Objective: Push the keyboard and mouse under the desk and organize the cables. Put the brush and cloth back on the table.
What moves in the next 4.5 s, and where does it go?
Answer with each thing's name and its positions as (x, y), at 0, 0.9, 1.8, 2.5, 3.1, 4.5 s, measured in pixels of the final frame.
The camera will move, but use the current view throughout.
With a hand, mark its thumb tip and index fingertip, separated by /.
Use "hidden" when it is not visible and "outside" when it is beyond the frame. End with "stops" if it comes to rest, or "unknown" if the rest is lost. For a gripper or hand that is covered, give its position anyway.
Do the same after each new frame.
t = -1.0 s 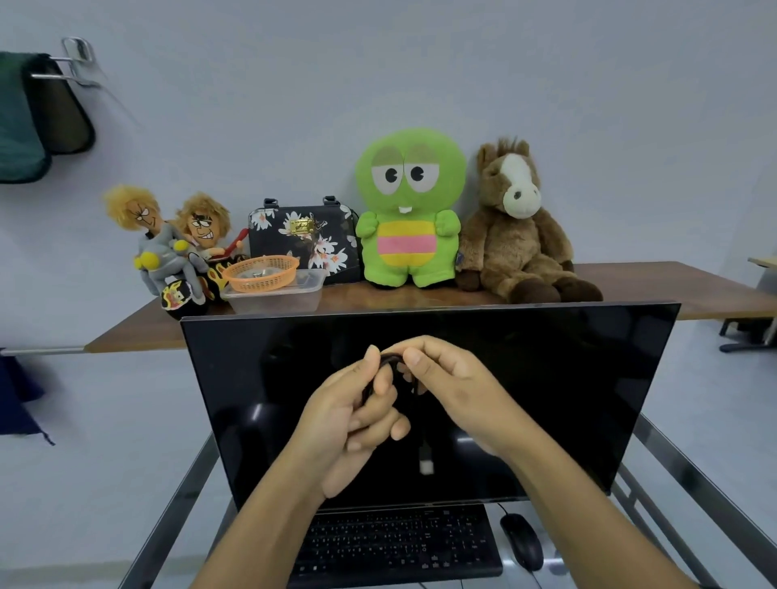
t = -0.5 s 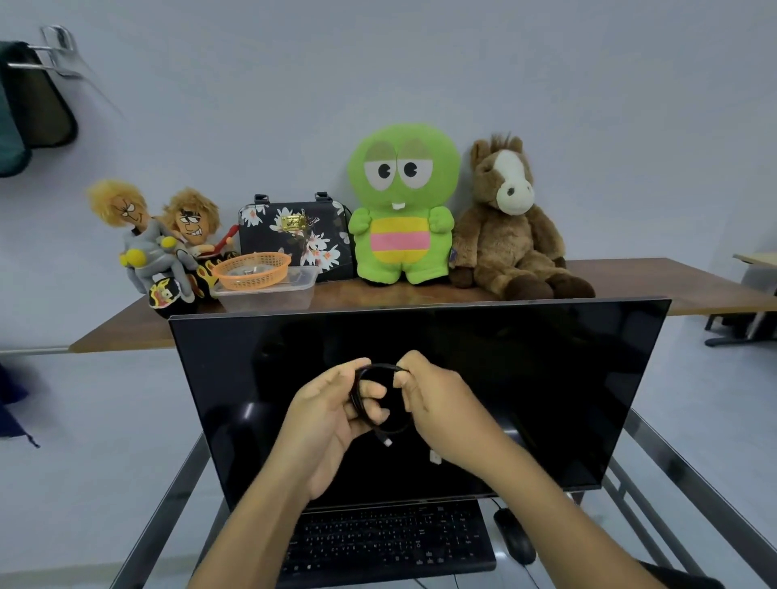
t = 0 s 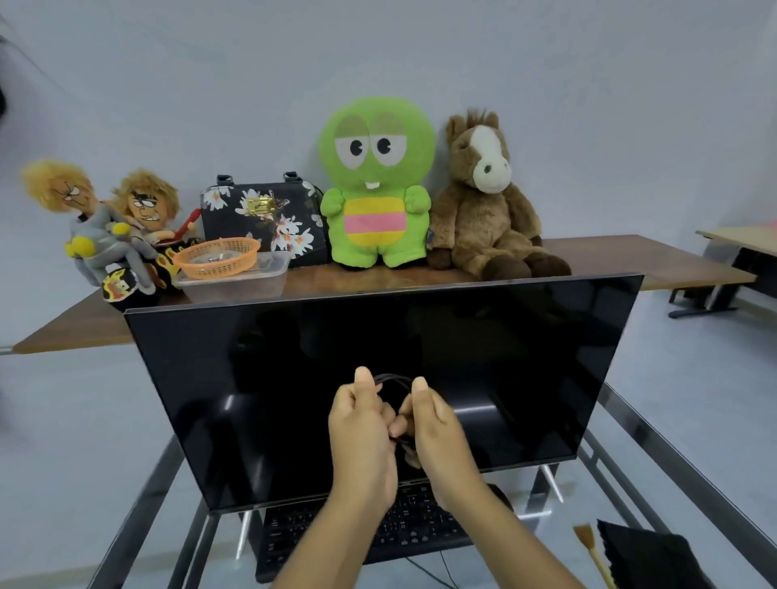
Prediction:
coiled black USB cable: (396, 403) (539, 548) (527, 562) (563, 567) (536, 561) hidden
small wooden-handled brush: (596, 556) (596, 556) (596, 556) (596, 556) (620, 586) (615, 265)
black cleaning cloth: (652, 561) (652, 561) (652, 561) (693, 576) (665, 586) (669, 245)
left hand: (361, 367)/(384, 387) (519, 520)/(535, 541) (516, 539)/(501, 538) (562, 525)/(554, 531) (615, 567)/(608, 579) (609, 248)/(595, 261)
right hand: (413, 381)/(397, 418) (561, 525)/(553, 539) (543, 541)/(546, 542) (616, 534)/(611, 534) (672, 566)/(695, 560) (657, 220)/(656, 229)

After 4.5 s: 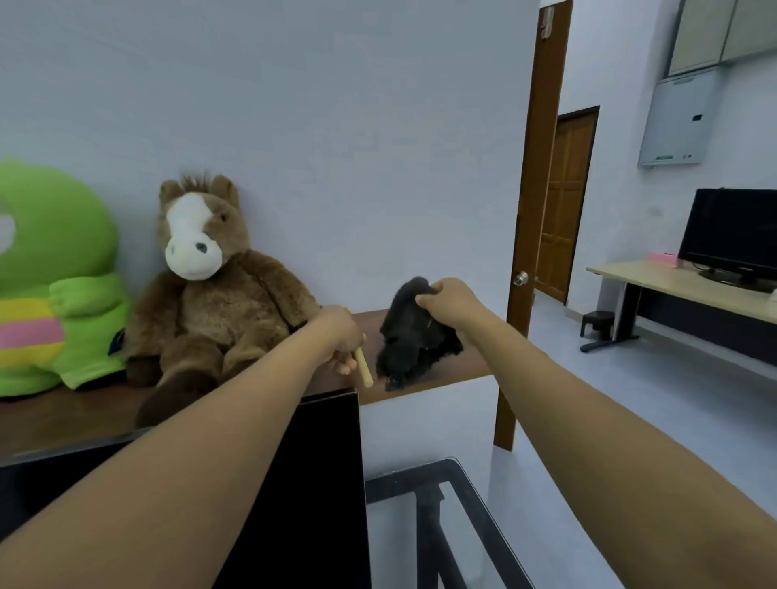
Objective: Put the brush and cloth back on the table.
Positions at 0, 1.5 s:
small wooden-handled brush: (361, 361) (376, 374)
black cleaning cloth: (415, 333) (424, 351)
left hand: (361, 336)/(351, 353) (402, 354)/(387, 340)
right hand: (419, 295)/(423, 306) (460, 340)/(464, 340)

